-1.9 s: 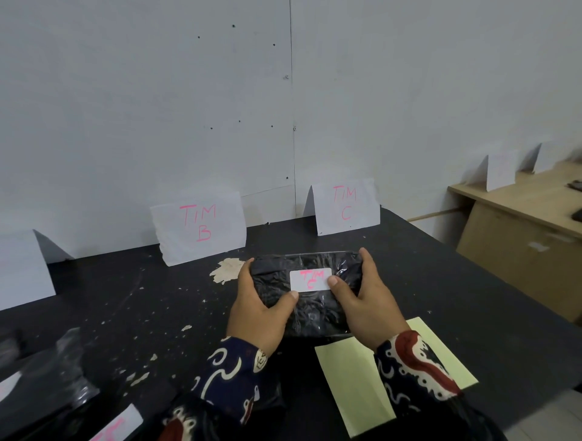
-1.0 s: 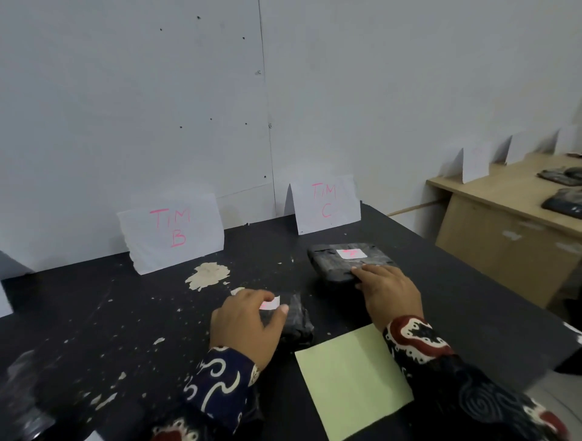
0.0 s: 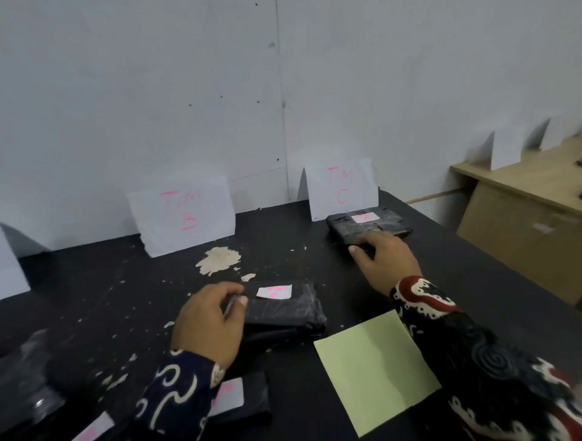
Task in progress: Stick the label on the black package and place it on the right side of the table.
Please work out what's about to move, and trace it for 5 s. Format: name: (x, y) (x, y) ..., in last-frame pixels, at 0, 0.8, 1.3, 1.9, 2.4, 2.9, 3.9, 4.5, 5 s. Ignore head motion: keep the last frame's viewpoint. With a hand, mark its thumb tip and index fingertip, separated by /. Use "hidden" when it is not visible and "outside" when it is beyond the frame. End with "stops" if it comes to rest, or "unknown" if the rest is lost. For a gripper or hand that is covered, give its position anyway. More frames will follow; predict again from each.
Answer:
flat black package labeled TIM C: (275, 307) (227, 293) (226, 314) (227, 314) (238, 325) (249, 334) (272, 293) (373, 217) (365, 217)
small black package labeled TIM C: hidden (258, 340) (258, 340) (258, 340) (258, 340) (258, 340) (258, 340) (286, 318) (283, 319)
left hand: (242, 297)/(244, 289) (218, 283)/(202, 308) (228, 304)/(220, 297) (223, 302)/(219, 299) (224, 307)/(212, 294) (237, 312)/(225, 302) (242, 287)/(242, 286) (288, 339)/(280, 308) (276, 341)/(268, 318)
right hand: (351, 244)/(357, 235) (271, 295)/(274, 279) (251, 281)/(271, 269) (260, 296)/(263, 274) (271, 302)/(265, 280) (272, 292)/(278, 290) (305, 306)/(285, 288) (387, 231)/(376, 220) (379, 241)/(364, 222)

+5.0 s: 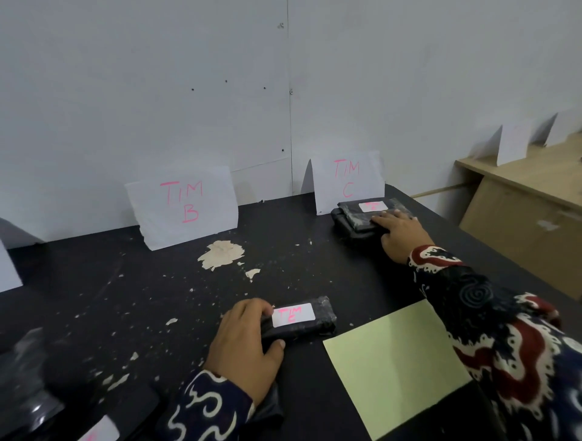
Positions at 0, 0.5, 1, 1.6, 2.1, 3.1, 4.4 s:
small black package labeled TIM C: (296, 319) (295, 323) (293, 300) (277, 313) (279, 320) (330, 311) (408, 244)
left hand: (285, 341)/(277, 317) (274, 337)/(268, 297) (279, 329)/(266, 283) (275, 314)/(262, 297) (275, 317)/(254, 292) (298, 336)/(284, 301) (300, 348)/(294, 320)
right hand: (388, 237)/(373, 217) (328, 286)/(327, 263) (287, 307)/(330, 258) (305, 306)/(315, 272) (306, 294)/(321, 289) (346, 315)/(322, 281) (370, 269)/(383, 249)

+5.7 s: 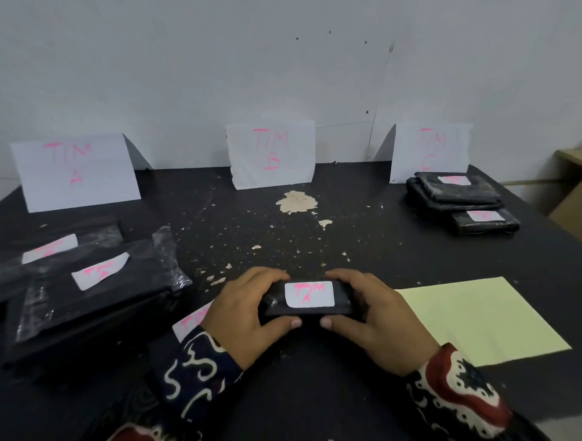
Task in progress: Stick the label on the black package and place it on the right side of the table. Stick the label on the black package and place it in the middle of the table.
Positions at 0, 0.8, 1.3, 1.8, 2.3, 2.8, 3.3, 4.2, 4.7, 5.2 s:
small black package labeled TIM A: (309, 298) (288, 287) (286, 284) (283, 289) (283, 286) (246, 262) (174, 194) (93, 204) stops
left hand: (301, 320)/(292, 280) (266, 289)/(268, 251) (272, 281)/(261, 249) (280, 273)/(261, 260) (265, 279)/(260, 250) (197, 257)/(180, 225) (107, 257)/(108, 259) (106, 259)/(112, 257) (107, 251)/(107, 247) (201, 254)/(206, 250)
right hand: (322, 323)/(324, 275) (311, 292)/(308, 276) (300, 284)/(301, 274) (300, 281)/(296, 278) (304, 283)/(297, 277) (255, 290)/(271, 246) (183, 212)/(191, 194) (111, 212)/(119, 198) (170, 217)/(174, 213) (220, 337)/(216, 280)

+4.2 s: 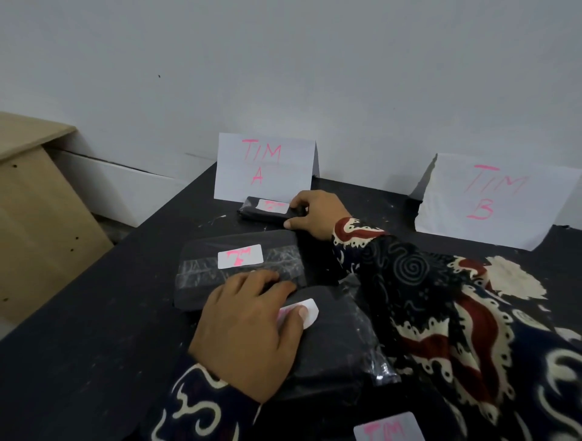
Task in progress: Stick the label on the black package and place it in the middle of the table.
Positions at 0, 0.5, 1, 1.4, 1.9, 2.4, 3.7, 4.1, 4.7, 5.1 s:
slim black package labeled TIM B: (389, 431) (389, 431) outside (511, 397) (543, 378) (546, 390) (541, 401) (550, 406) (528, 383) (531, 372)
left hand: (300, 308)/(294, 294) (317, 314)/(301, 290) (456, 386)/(466, 382) (498, 356)/(493, 319) (513, 358)/(494, 326) (515, 366)/(500, 342) (485, 352)/(500, 358) (522, 374)/(505, 359) (491, 380)/(496, 332) (491, 374)/(472, 294)
right hand: (284, 224)/(292, 209) (372, 272)/(372, 264) outside/(417, 386) (526, 417)/(557, 381) (564, 393)/outside outside outside/(572, 394) (573, 386)/(581, 399) (541, 416)/(565, 356) (527, 383)/(526, 329)

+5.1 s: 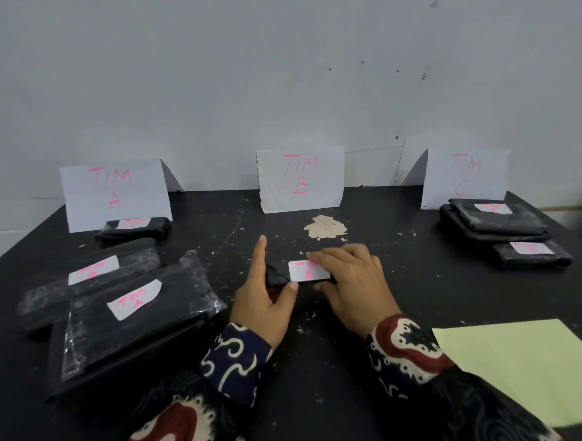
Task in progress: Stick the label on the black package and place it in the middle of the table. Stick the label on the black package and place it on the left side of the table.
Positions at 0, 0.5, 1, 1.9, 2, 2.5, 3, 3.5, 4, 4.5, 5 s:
slim black package labeled TIM B: (310, 272) (309, 221) (303, 218) stops
flat black package labeled TIM A: (136, 310) (136, 310) (136, 310) (136, 310) (136, 310) (169, 300) (272, 255) (299, 269) (305, 269) (289, 264) (288, 257)
left hand: (292, 283)/(266, 235) (294, 280)/(281, 261) (293, 279)/(281, 263) (249, 337)/(262, 325) (182, 331)/(196, 318) (130, 303)/(100, 295) (226, 250)/(215, 249) (282, 270)/(268, 251) (295, 284)/(273, 248) (277, 277)/(257, 244) (276, 281)/(270, 253)
right hand: (316, 282)/(308, 248) (314, 228)/(315, 217) (304, 225)/(306, 214) (239, 275)/(240, 288) (213, 277)/(220, 296) (207, 299)/(210, 304) (309, 272)/(304, 265) (310, 269)/(312, 256) (317, 273)/(314, 261) (324, 271)/(315, 258) (320, 256)/(310, 253)

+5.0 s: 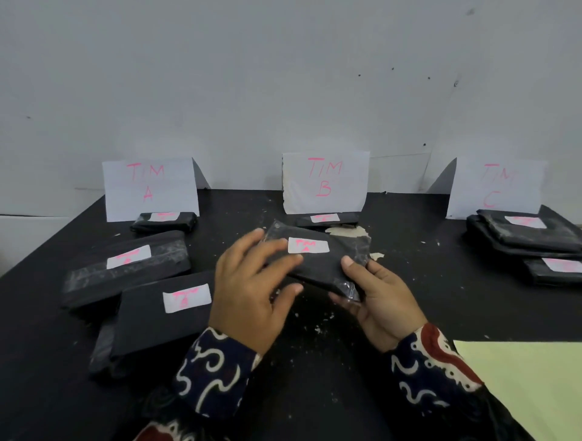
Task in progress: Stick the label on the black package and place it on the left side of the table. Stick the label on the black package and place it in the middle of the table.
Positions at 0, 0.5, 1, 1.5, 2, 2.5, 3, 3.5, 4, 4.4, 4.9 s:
flat black package labeled TIM A: (311, 257) (211, 241) (144, 211) (153, 216) stops
boxy black package labeled TIM B: (173, 311) (173, 311) (173, 311) (173, 311) (173, 311) (178, 316) (279, 262) (300, 266) (297, 273) (302, 271) (307, 272)
left hand: (299, 280)/(294, 252) (206, 248)/(212, 232) (136, 216)/(141, 205) (146, 221)/(157, 225) (149, 232)/(150, 220) (138, 308)/(125, 297) (274, 259)/(239, 216) (291, 266)/(251, 237) (286, 258)/(248, 245) (285, 261)/(254, 241) (291, 271)/(257, 240)
right hand: (342, 259)/(332, 256) (277, 242)/(262, 257) (263, 263)/(255, 268) (263, 265)/(254, 271) (261, 265)/(253, 275) (234, 301)/(242, 297) (293, 261)/(330, 230) (311, 264)/(344, 230) (311, 272)/(343, 234) (317, 264)/(347, 236) (325, 257)/(351, 237)

